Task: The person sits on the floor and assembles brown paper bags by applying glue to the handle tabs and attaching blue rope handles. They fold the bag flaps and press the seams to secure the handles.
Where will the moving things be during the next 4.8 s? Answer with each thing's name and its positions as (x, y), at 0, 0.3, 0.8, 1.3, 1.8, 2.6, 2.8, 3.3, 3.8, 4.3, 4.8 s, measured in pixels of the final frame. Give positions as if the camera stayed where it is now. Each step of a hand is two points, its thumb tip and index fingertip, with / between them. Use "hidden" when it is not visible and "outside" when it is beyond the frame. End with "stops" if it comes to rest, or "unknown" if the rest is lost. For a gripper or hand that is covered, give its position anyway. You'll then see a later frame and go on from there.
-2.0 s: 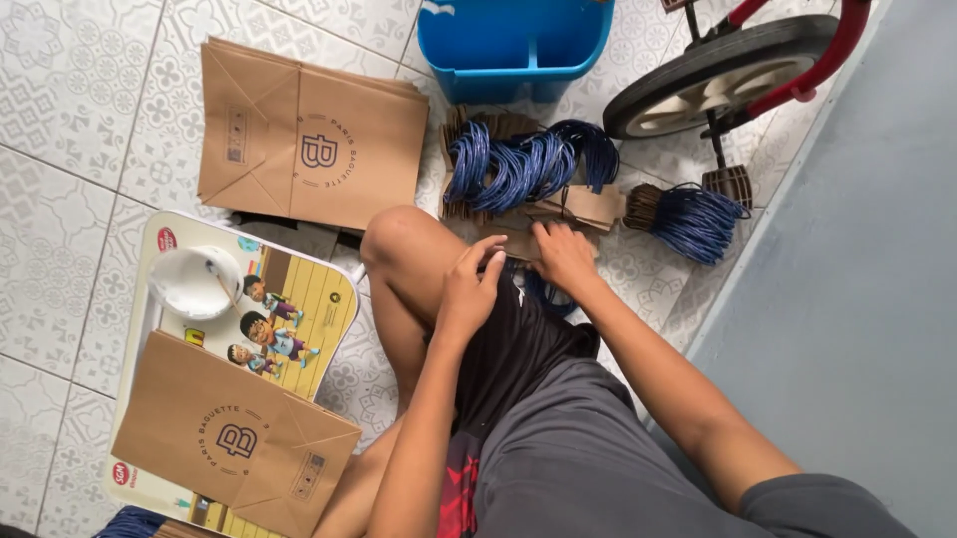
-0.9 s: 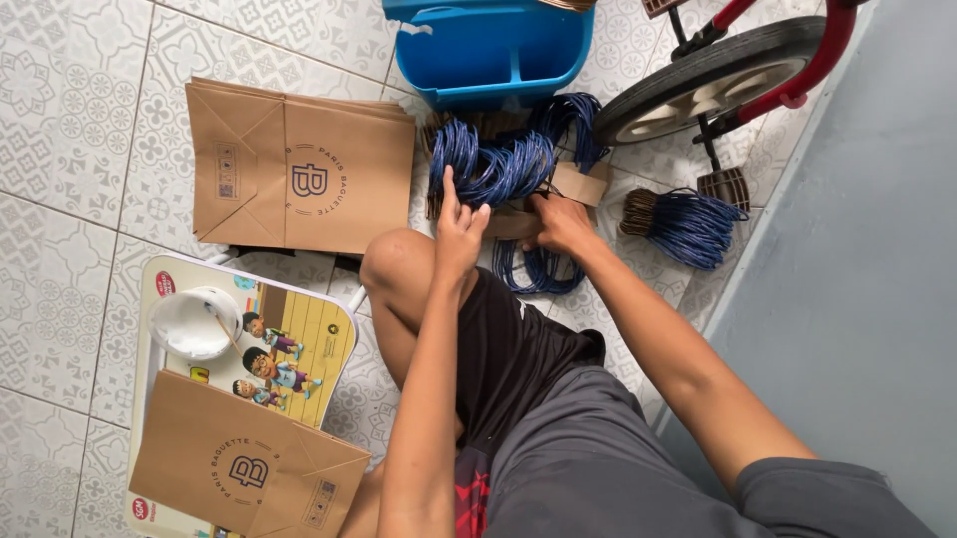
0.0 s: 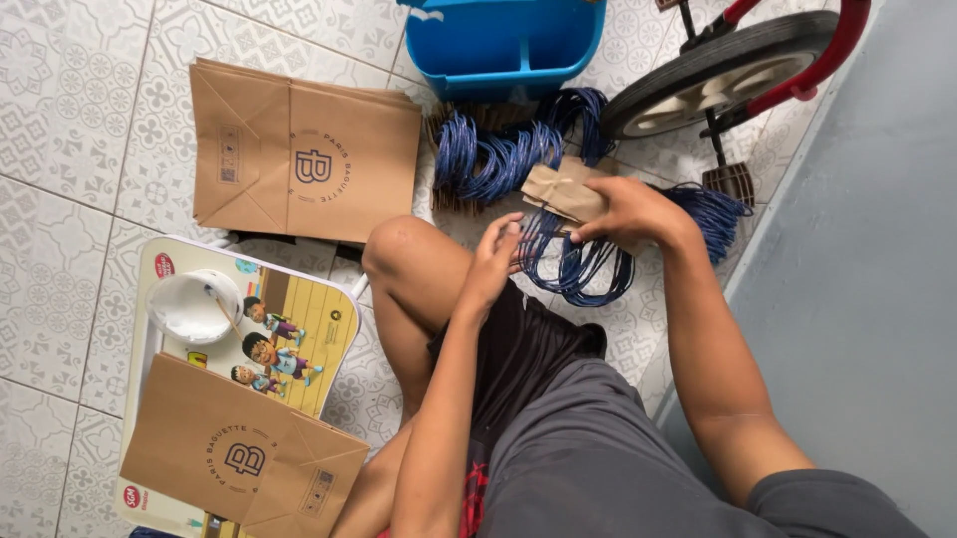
bunch of blue rope handles with paper tabs: (571, 221) (560, 230) (570, 245) (570, 245) (546, 237) (547, 248) (547, 241) (473, 276) (313, 375) stops
single blue rope handle with paper tab: hidden hidden (547, 213) (500, 229) (412, 274) (372, 349) (344, 388) (299, 443) (281, 472) (284, 470) (292, 497)
left hand: (514, 225)/(517, 214) (517, 229)/(507, 208) (552, 239)/(558, 207) (495, 228)/(490, 209) (409, 273)/(403, 261) (366, 352)/(364, 334) (338, 395)/(333, 375) (304, 447)/(290, 431) (283, 483)/(267, 463) (297, 476)/(258, 469) (318, 495)/(252, 493)
right hand: (572, 244)/(580, 208) (574, 235)/(567, 197) (574, 231)/(568, 215) (575, 193)/(571, 206) (556, 244)/(558, 214) (558, 251)/(566, 219) (565, 245)/(571, 208) (510, 276)/(497, 221) (340, 338)/(283, 310) (297, 324)/(258, 322) (251, 317)/(242, 323)

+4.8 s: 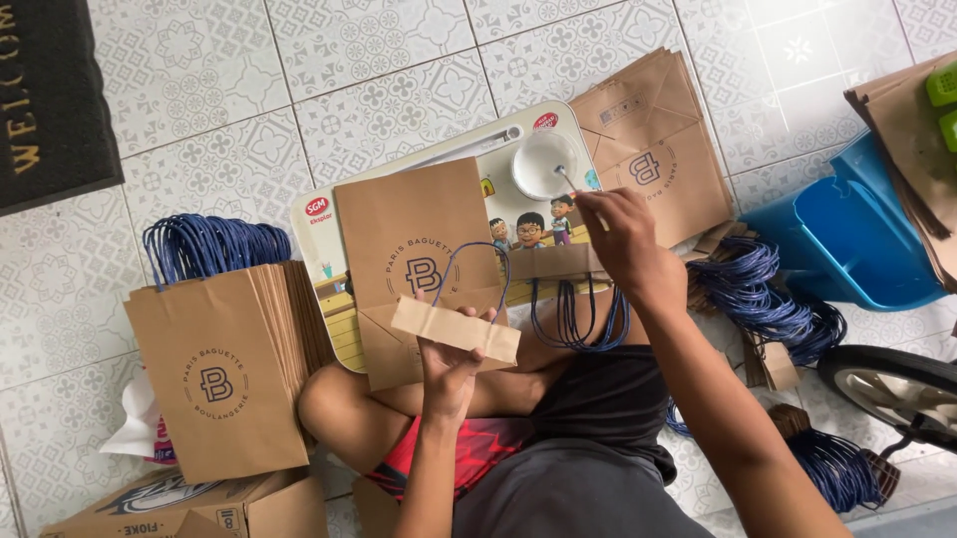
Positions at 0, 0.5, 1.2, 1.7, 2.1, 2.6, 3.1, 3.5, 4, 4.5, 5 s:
single blue rope handle with paper tab: (456, 329) (455, 330) (454, 335) (460, 332) (486, 335) (488, 404) (500, 408) (484, 364) (485, 331) (496, 325) (504, 324)
thin glue applicator stick: (570, 182) (569, 151) (568, 147) (578, 189) (534, 340) (526, 402) (531, 411) (503, 389) (528, 324) (541, 313) (543, 313)
left hand: (489, 349)/(421, 294) (492, 348)/(433, 297) (484, 348)/(430, 306) (449, 330)/(455, 327) (418, 363)/(452, 339) (405, 464)/(447, 413) (401, 461)/(461, 433) (410, 398)/(440, 346) (404, 361)/(457, 337) (410, 361)/(457, 327) (417, 362)/(461, 329)
right hand: (577, 201)/(572, 199) (589, 170)/(585, 166) (598, 160)/(591, 157) (607, 209)/(609, 214) (570, 368)/(576, 361) (554, 429)/(555, 410) (551, 426)/(548, 423) (524, 403)/(516, 400) (548, 341)/(546, 341) (564, 331)/(560, 327) (565, 334)/(565, 331)

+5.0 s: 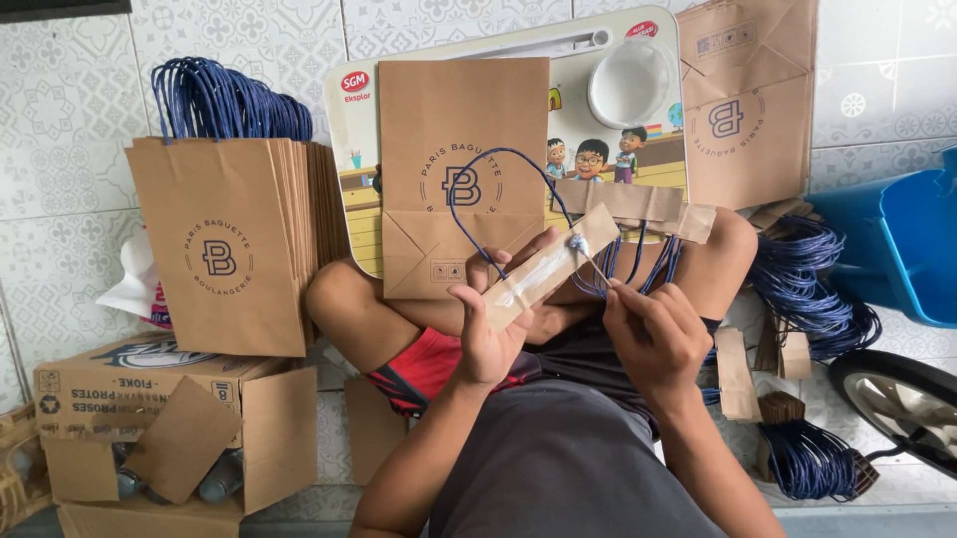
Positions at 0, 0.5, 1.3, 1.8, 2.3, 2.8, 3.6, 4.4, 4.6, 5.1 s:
single blue rope handle with paper tab: (550, 265) (542, 263) (537, 271) (541, 284) (552, 290) (545, 300) (532, 309) (533, 286) (533, 284) (543, 281)
thin glue applicator stick: (592, 262) (565, 284) (577, 282) (591, 284) (575, 307) (579, 314) (597, 302) (513, 341) (567, 291) (533, 323)
left hand: (447, 287)/(501, 260) (435, 287)/(491, 259) (429, 290)/(489, 261) (430, 293)/(490, 272) (436, 300)/(493, 281) (431, 315)/(487, 298) (424, 322)/(484, 303) (434, 316)/(492, 286) (435, 312)/(492, 282) (442, 309)/(500, 279)
right hand: (612, 289)/(612, 286) (587, 308)/(590, 309) (595, 312)/(597, 308) (615, 310)/(609, 311) (600, 330)/(594, 326) (604, 339)/(598, 332) (618, 329)/(614, 326) (537, 364)/(536, 360) (590, 323)/(582, 315) (555, 348)/(553, 345)

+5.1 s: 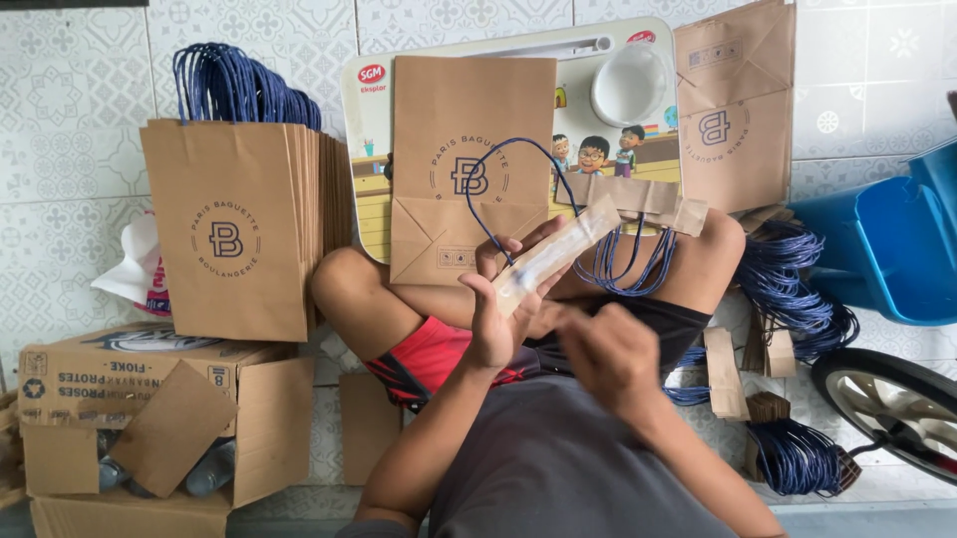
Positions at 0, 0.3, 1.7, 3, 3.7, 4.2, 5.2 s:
single blue rope handle with paper tab: (556, 253) (556, 255) (540, 253) (523, 258) (622, 246) (633, 254) (601, 135)
thin glue applicator stick: (543, 299) (552, 296) (651, 224) (629, 113) stops
brown Paris Baguette paper bag: (471, 172) (471, 172) (471, 172) (471, 172) (476, 180) (457, 271) (476, 291)
left hand: (459, 278)/(514, 251) (455, 277)/(511, 253) (445, 262)/(495, 247) (423, 247)/(487, 236) (458, 299)/(476, 249) (472, 399)/(468, 326) (428, 213)/(434, 211)
right hand: (564, 322)/(562, 319) (574, 327)/(573, 326) (670, 251)/(666, 245) (527, 291)/(537, 234) (613, 268)/(628, 218) (628, 274)/(635, 230) (568, 176)/(598, 117)

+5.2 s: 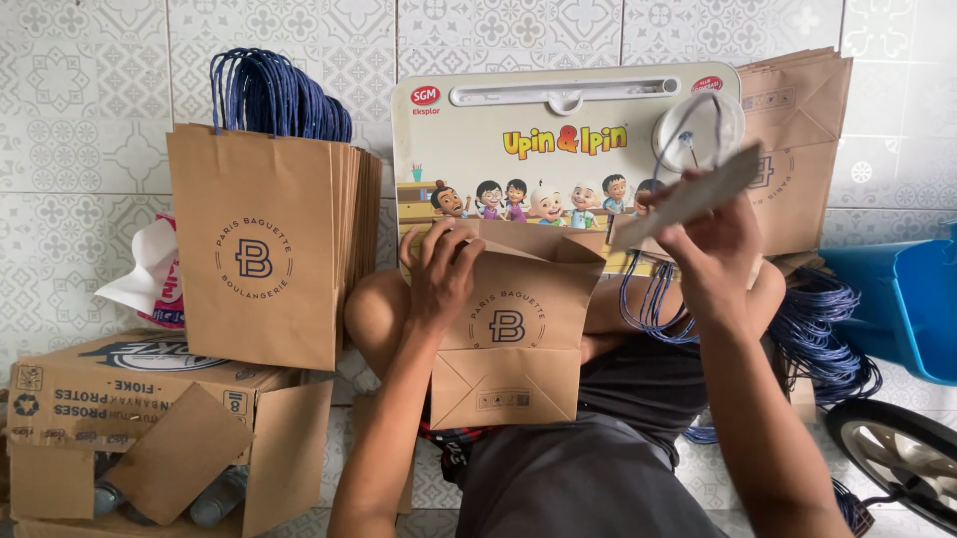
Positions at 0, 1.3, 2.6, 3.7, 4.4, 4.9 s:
single blue rope handle with paper tab: (688, 197) (530, 244) (501, 243) (497, 251) stops
brown Paris Baguette paper bag: (508, 323) (500, 339) (496, 329) (491, 324) (491, 331) (492, 333)
left hand: (474, 246)/(481, 245) (475, 281)/(471, 281) (456, 262)/(472, 257) (458, 256)/(463, 256) (454, 264)/(459, 258) (459, 267)/(460, 261)
right hand: (649, 236)/(685, 178) (543, 238)/(519, 236) (525, 232)/(512, 226) (523, 229)/(520, 216) (536, 261)/(537, 237) (538, 235)/(529, 222)

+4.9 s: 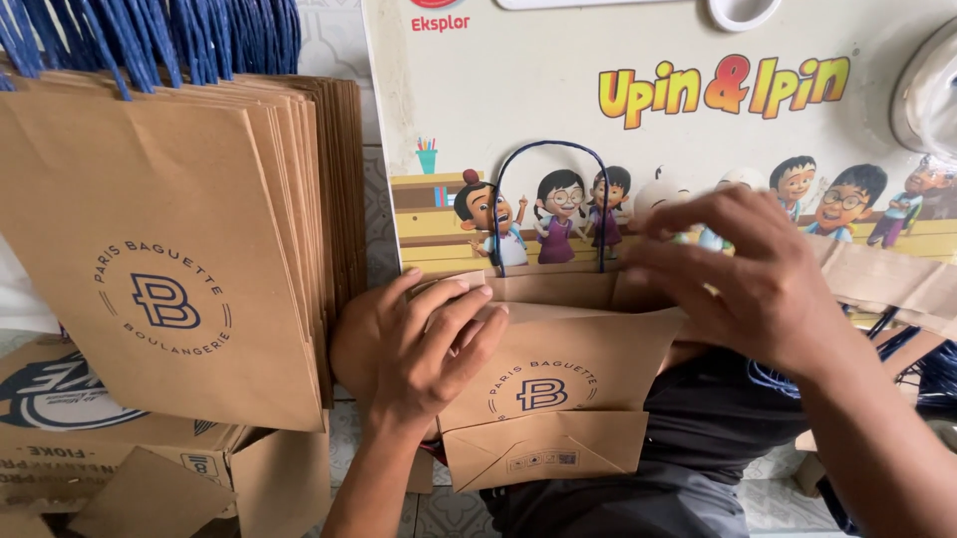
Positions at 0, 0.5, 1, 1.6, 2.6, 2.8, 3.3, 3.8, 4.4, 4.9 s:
right hand: (640, 270)/(630, 252) (485, 283)/(481, 259) (485, 266)/(506, 263) (500, 253)/(486, 238) (617, 256)/(625, 203) (637, 281)/(639, 268) (641, 254)/(636, 249) stops

